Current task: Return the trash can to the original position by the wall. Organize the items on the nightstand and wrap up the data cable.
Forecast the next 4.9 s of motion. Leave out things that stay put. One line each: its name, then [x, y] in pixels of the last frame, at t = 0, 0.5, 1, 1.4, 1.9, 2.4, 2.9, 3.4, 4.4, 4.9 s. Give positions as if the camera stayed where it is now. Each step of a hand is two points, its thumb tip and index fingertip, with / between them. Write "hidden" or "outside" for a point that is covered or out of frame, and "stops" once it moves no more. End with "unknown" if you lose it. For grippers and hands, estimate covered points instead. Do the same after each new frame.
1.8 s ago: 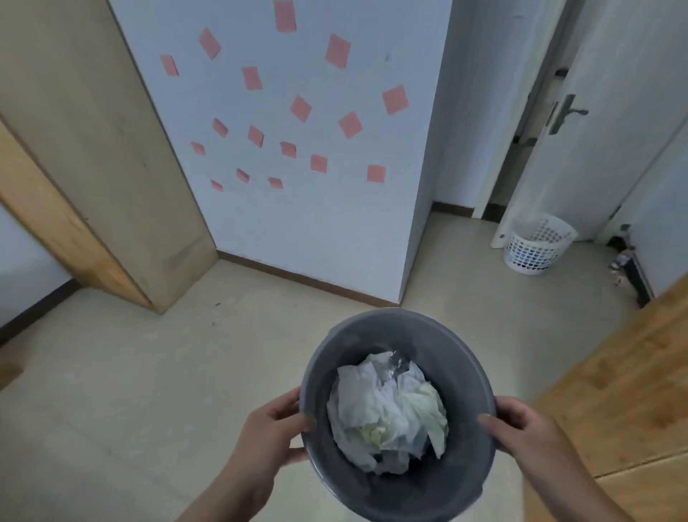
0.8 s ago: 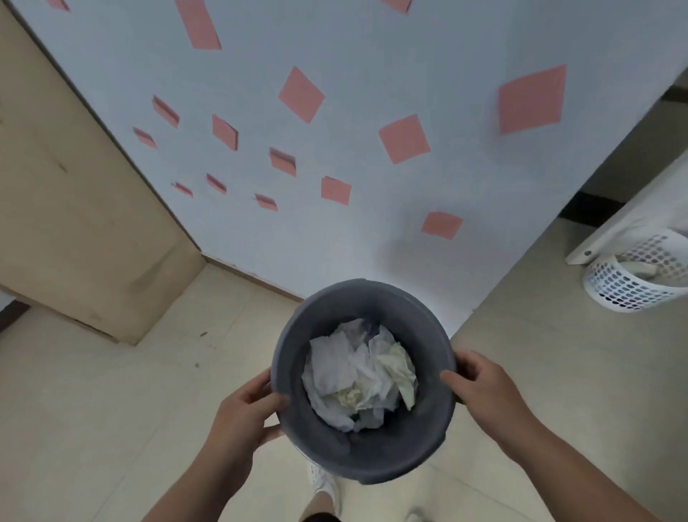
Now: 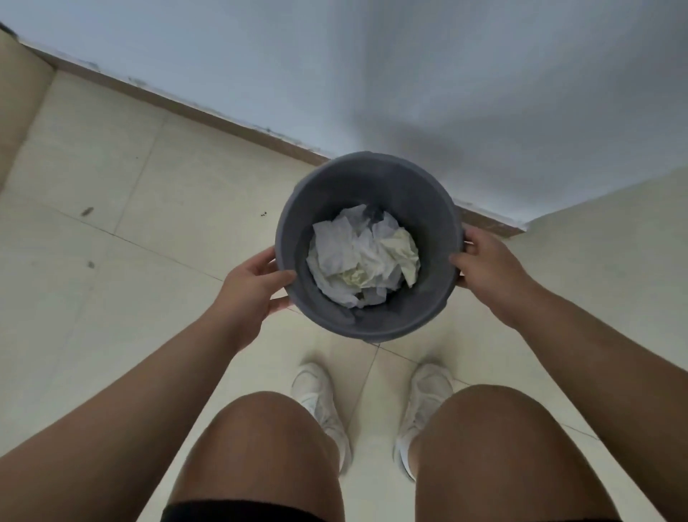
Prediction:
right hand: [448, 260]/[440, 239] [466, 248]/[463, 237] unknown

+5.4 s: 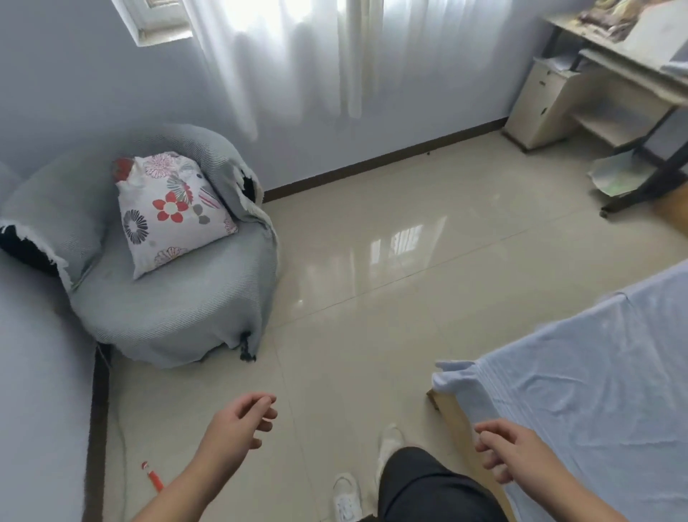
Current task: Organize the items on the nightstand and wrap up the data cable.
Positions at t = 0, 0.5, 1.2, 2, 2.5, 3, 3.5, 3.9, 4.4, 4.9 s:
left hand: [264, 402]/[275, 404] [341, 223]/[348, 228] [468, 110]/[471, 115] [609, 97]/[612, 100] outside outside outside outside outside outside
right hand: [485, 443]/[476, 438] [482, 277]/[475, 274] [550, 176]/[545, 171] outside outside outside outside outside outside outside

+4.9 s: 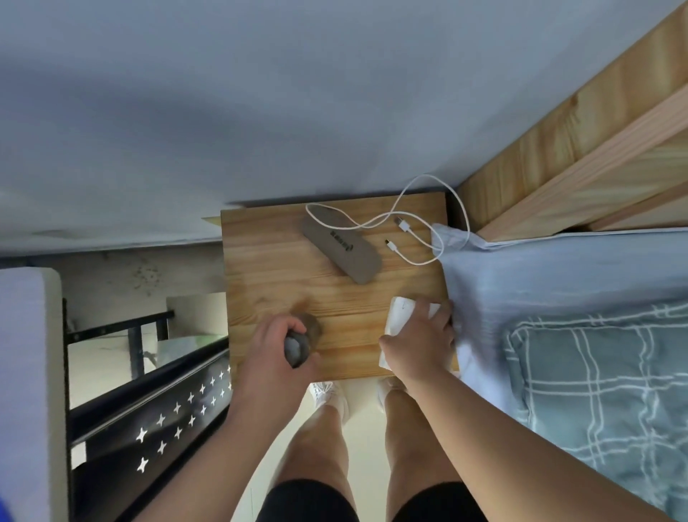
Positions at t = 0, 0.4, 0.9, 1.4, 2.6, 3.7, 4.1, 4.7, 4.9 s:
white tissue pack: [404, 325] [400, 262] [387, 252] [317, 303] [424, 212] [432, 224] stops
gray water bottle with strap: [300, 341] [306, 319] [295, 305] [250, 339] [312, 328] [379, 196] [390, 201] [388, 217] [388, 217]
gray-brown glasses case: [341, 244] [341, 244] [341, 244] [341, 244] [341, 244] [341, 244] [341, 244] [319, 246] [311, 248]
white data cable: [394, 219] [394, 219] [356, 228] [336, 238] [356, 257] [363, 296] [369, 303] [345, 270] [335, 268]
left hand: [316, 360]/[308, 337] [317, 329]/[309, 306] [308, 312]/[297, 288] [261, 344]/[241, 325] [321, 342]/[311, 311] [396, 201]/[389, 176] [423, 212]/[409, 185] [293, 218]/[298, 194] [299, 274]/[292, 235]
right hand: [383, 338]/[418, 297] [385, 284]/[403, 222] [372, 248]/[388, 214] [301, 304]/[314, 265] [410, 235]/[430, 184] [349, 329]/[359, 344] [349, 349]/[358, 372] [392, 316]/[383, 321] [373, 298]/[369, 296]

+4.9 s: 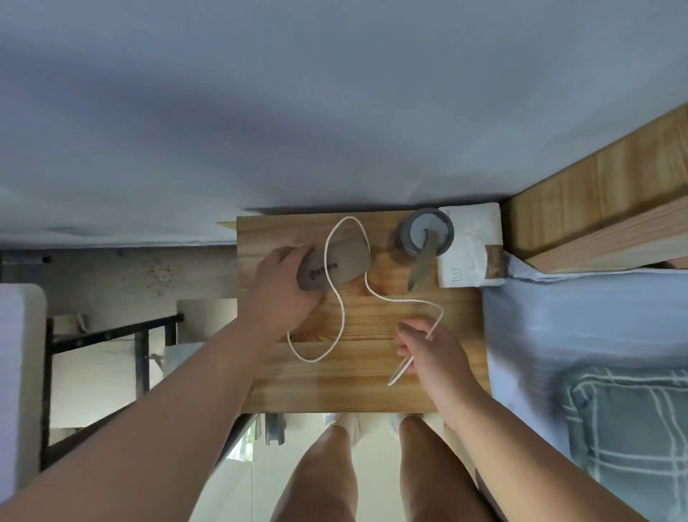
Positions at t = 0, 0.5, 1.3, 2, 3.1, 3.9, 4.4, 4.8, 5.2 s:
gray-brown glasses case: [332, 265] [326, 275] [370, 238] [384, 316] stops
white data cable: [360, 293] [347, 305] [419, 364] [476, 381] hidden hidden hidden hidden hidden
left hand: [318, 293]/[311, 249] [336, 310]/[307, 282] [378, 271]/[337, 243] [347, 368]/[369, 383] unknown
right hand: [400, 326]/[395, 323] [343, 310]/[335, 320] [429, 397]/[420, 421] [459, 356]/[443, 402] unknown

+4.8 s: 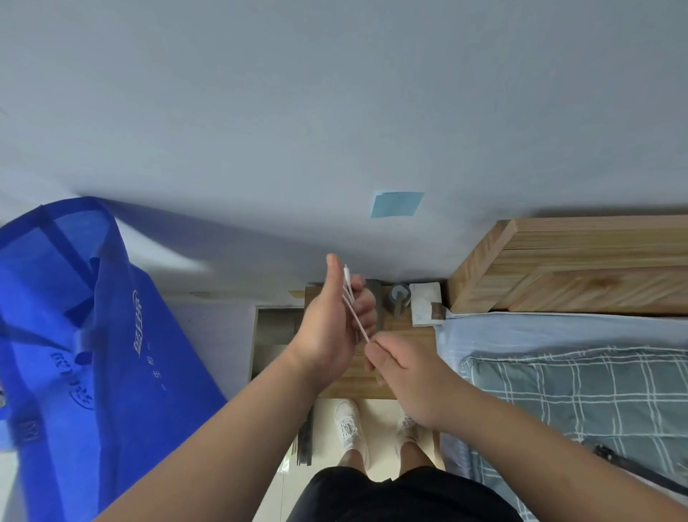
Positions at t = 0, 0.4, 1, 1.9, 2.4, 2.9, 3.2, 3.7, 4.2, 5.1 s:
white data cable: [355, 305] [380, 344] [347, 325] [349, 333] [356, 351] [360, 355] [365, 340] [383, 340] [385, 348] [373, 335]
left hand: [331, 250]/[358, 291] [406, 324]/[386, 360] [336, 279]/[354, 310] [350, 305]/[358, 341] [357, 296]/[357, 320] [382, 344]/[375, 371] [393, 339]/[389, 374] [400, 355]/[381, 392] [399, 309]/[380, 353] [359, 289]/[359, 339]
right hand: [366, 346]/[371, 374] [391, 352]/[404, 373] [364, 353]/[368, 380] [368, 349]/[367, 368] [358, 373]/[346, 342] [372, 337]/[364, 370] [378, 326]/[377, 362] [395, 330]/[383, 357] [394, 322]/[388, 350] [389, 316]/[374, 330]

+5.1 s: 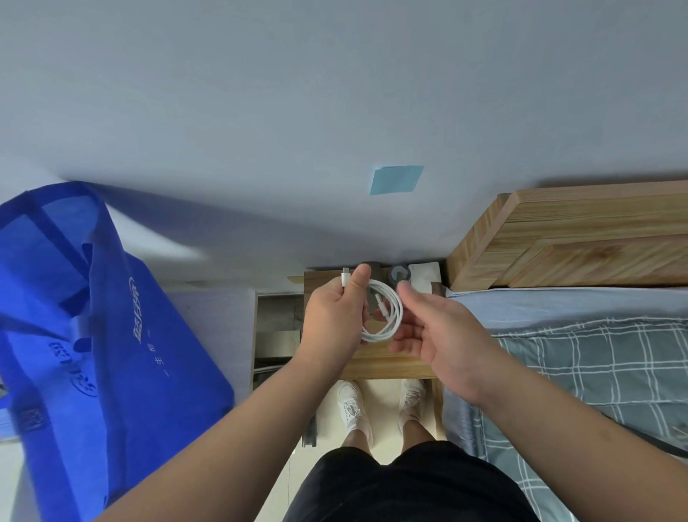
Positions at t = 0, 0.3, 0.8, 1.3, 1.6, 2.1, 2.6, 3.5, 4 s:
white data cable: [377, 311] [379, 314] [380, 306] [379, 314] [381, 321] [379, 317] [380, 318] [339, 308] [343, 298]
left hand: [362, 265]/[364, 315] [363, 265]/[374, 312] [342, 269]/[379, 283] [348, 274]/[400, 298] [372, 291]/[375, 287] [368, 290]/[382, 283] [355, 300]/[364, 295] [333, 308]/[326, 305] [344, 298]/[336, 294]
right hand: [394, 291]/[378, 305] [384, 311]/[381, 294] [396, 312]/[389, 289] [391, 319]/[387, 296] [389, 320]/[382, 298] [392, 316]/[387, 292] [394, 311]/[393, 302] [375, 332]/[375, 330] [393, 343]/[392, 344]

